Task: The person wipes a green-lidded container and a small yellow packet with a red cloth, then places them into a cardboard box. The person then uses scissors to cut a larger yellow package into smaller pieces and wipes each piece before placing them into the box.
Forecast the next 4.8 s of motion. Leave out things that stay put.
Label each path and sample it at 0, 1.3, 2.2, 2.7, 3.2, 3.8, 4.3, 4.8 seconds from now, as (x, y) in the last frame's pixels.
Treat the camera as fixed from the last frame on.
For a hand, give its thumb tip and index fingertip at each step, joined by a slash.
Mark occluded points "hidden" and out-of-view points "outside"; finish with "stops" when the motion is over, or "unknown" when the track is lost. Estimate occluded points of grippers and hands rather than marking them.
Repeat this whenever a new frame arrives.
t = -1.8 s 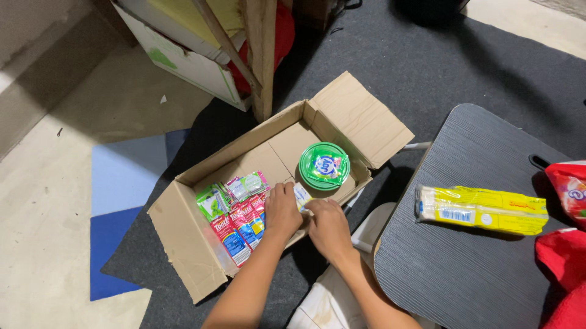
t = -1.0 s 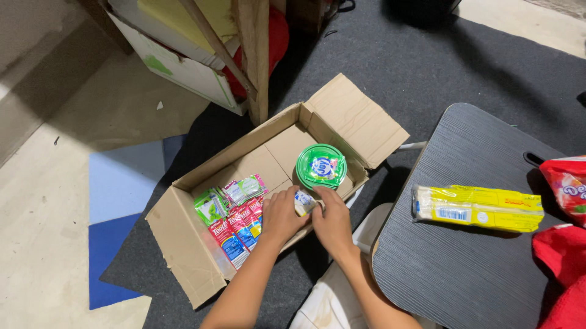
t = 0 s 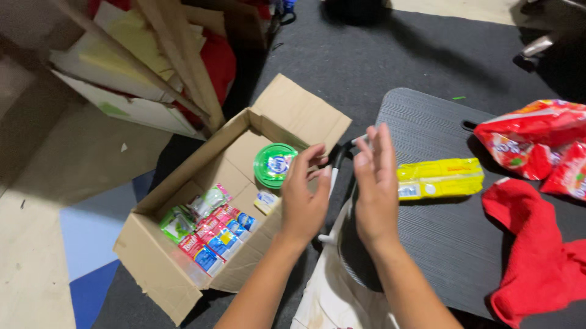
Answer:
yellow soap package with barcode: (430, 180) (417, 204) (438, 184) (466, 225) (466, 223) (462, 224) (458, 230) (453, 230)
left hand: (327, 169)/(322, 145) (430, 212)/(423, 189) (429, 188)/(428, 170) (429, 231)/(444, 197) (493, 235)/(491, 219) (503, 258)/(499, 231) (515, 256)/(522, 230) (523, 263)/(526, 238)
right hand: (361, 157)/(382, 128) (446, 217)/(453, 189) (457, 213)/(468, 188) (510, 258)/(512, 234) (511, 248)/(522, 235) (531, 268)/(539, 240) outside outside

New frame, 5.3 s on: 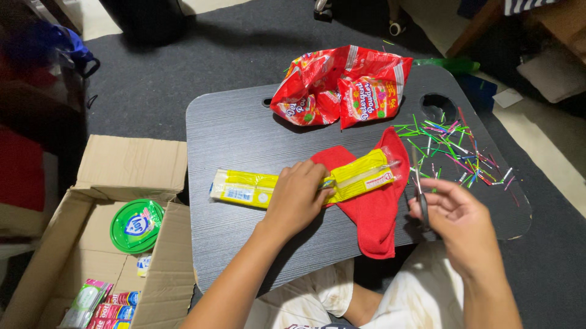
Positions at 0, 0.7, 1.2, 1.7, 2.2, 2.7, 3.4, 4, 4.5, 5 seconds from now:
yellow soap package with barcode: (307, 186) (300, 183) (295, 180) (296, 183) (296, 182) (295, 184) (294, 184) (294, 185) (293, 186) (289, 188)
black-handled scissors: (420, 197) (344, 226) (339, 221) (336, 212) (335, 210) (334, 211) (334, 213) (329, 199) (322, 191) (315, 187)
left hand: (332, 191)/(323, 179) (325, 177)/(322, 168) (320, 174)/(320, 165) (321, 183)/(316, 168) (320, 182)/(319, 166) (317, 186)/(320, 166) (315, 177)/(316, 163) (311, 179)/(308, 149) (306, 177)/(307, 142) (304, 183)/(308, 140)
right hand: (420, 208)/(423, 183) (352, 242)/(350, 232) (349, 234)/(346, 228) (344, 219)/(342, 217) (342, 218)/(342, 215) (339, 219)/(338, 215) (343, 219)/(343, 221) (335, 206)/(335, 205) (329, 194)/(329, 197) (324, 188)/(325, 192)

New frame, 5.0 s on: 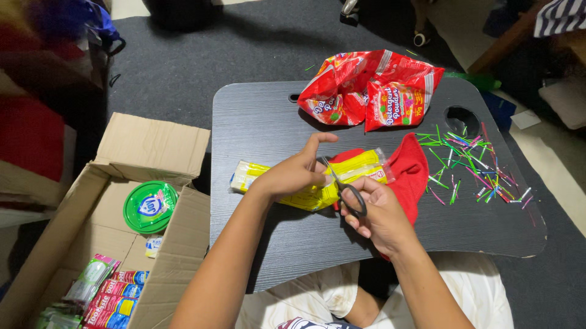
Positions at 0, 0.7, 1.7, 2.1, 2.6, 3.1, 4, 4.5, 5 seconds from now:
yellow soap package with barcode: (311, 186) (302, 192) (305, 200) (310, 187) (282, 190) (290, 179) (299, 177) (296, 181) (286, 185)
black-handled scissors: (341, 187) (431, 185) (420, 182) (420, 182) (420, 182) (416, 184) (422, 187) (331, 247) (287, 231)
left hand: (328, 182)/(336, 140) (281, 210)/(281, 167) (294, 225)/(298, 188) (295, 214)/(285, 184) (266, 213)/(255, 189) (276, 209)/(264, 178) (287, 203)/(269, 180) (270, 209)/(265, 173) (268, 212)/(258, 175)
right hand: (348, 189)/(348, 193) (420, 197)/(439, 174) (321, 205)/(315, 182) (336, 202)/(324, 153) (425, 210)/(436, 190) (412, 203)/(423, 185) (427, 203)/(435, 184) (342, 256)/(333, 240) (307, 233)/(301, 241)

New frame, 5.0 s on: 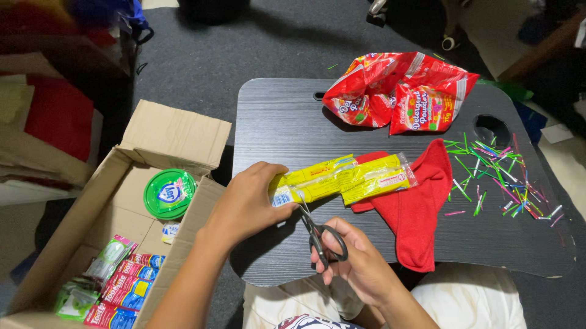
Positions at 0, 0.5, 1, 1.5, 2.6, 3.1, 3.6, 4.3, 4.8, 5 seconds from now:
yellow soap package with barcode: (311, 183) (309, 182) (309, 183) (307, 182) (305, 182) (299, 182) (293, 182) (282, 183) (274, 181) (275, 185)
black-handled scissors: (314, 228) (309, 222) (310, 217) (313, 219) (301, 202) (299, 200) (294, 206) (304, 207) (282, 206) (282, 206)
left hand: (291, 208)/(284, 171) (291, 209)/(283, 171) (295, 209)/(286, 172) (294, 204)/(282, 170) (289, 207)/(276, 161) (285, 209)/(274, 159) (279, 212)/(265, 159) (255, 189)/(238, 153) (260, 199)/(239, 153) (266, 213)/(253, 157)
right hand: (328, 233)/(321, 240) (319, 228)/(318, 233) (321, 221)/(316, 224) (325, 220)/(318, 228) (311, 197)/(302, 207) (308, 192)/(298, 204) (302, 196)/(290, 209) (306, 230)/(318, 197) (295, 214)/(291, 194) (293, 210)/(288, 194)

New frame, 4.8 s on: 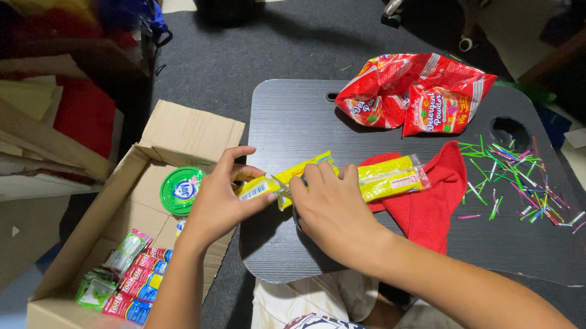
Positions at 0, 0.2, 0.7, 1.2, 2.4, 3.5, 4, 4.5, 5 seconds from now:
yellow soap package with barcode: (284, 181) (285, 185) (277, 184) (282, 184) (289, 186) (282, 191) (280, 192) (277, 193) (265, 198)
black-handled scissors: (295, 199) (295, 199) (295, 199) (295, 199) hidden (303, 229) (292, 214) (292, 212) (296, 219)
left hand: (270, 199)/(250, 153) (275, 213)/(264, 157) (270, 209)/(256, 158) (275, 212)/(262, 164) (274, 209)/(264, 172) (274, 207)/(263, 170) (272, 210)/(263, 173) stops
right hand: (304, 214)/(300, 194) (302, 210)/(297, 195) (292, 213)/(289, 191) (296, 208)/(288, 189) (313, 204)/(309, 185) (317, 215)/(307, 236) (301, 202)/(295, 221) (304, 203)/(297, 222) (295, 213)/(295, 224)

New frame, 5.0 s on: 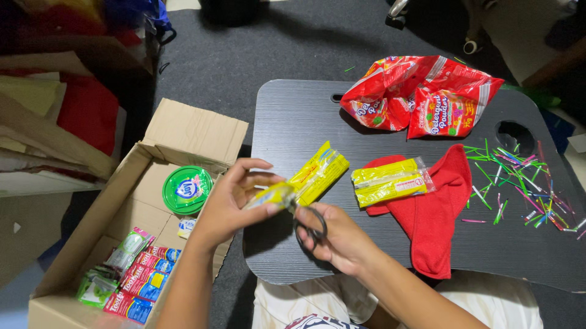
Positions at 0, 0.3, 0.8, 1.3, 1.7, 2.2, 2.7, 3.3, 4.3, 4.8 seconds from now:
yellow soap package with barcode: (270, 196) (244, 165) (279, 164) (302, 186) (310, 150) (309, 158) stops
yellow soap piece with red and white label: (391, 182) (391, 182) (392, 179) (394, 170) (409, 175) (378, 162) (377, 155) (388, 162) (396, 171) (397, 174)
black-handled scissors: (303, 218) (332, 191) (333, 172) (339, 151) stops
red cloth: (427, 208) (427, 208) (427, 208) (427, 208) (427, 208) (427, 208) (435, 196) (410, 160) (419, 168) (417, 168)
left hand: (273, 211)/(269, 169) (218, 148)/(246, 140) (265, 145)/(288, 139) (294, 166)/(307, 166) (301, 139)/(296, 128) (357, 154)/(374, 138) (353, 135)/(388, 138) (376, 147)/(403, 148) (383, 156)/(409, 162) (387, 157)/(415, 162)
right hand: (299, 212)/(299, 223) (331, 210)/(336, 186) (346, 187)/(345, 162) (390, 193)/(402, 157) (395, 196)/(417, 165) (390, 174)/(391, 155) (454, 177)/(463, 176) (394, 163)/(399, 150) (402, 177)/(408, 163) (401, 174)/(407, 161)

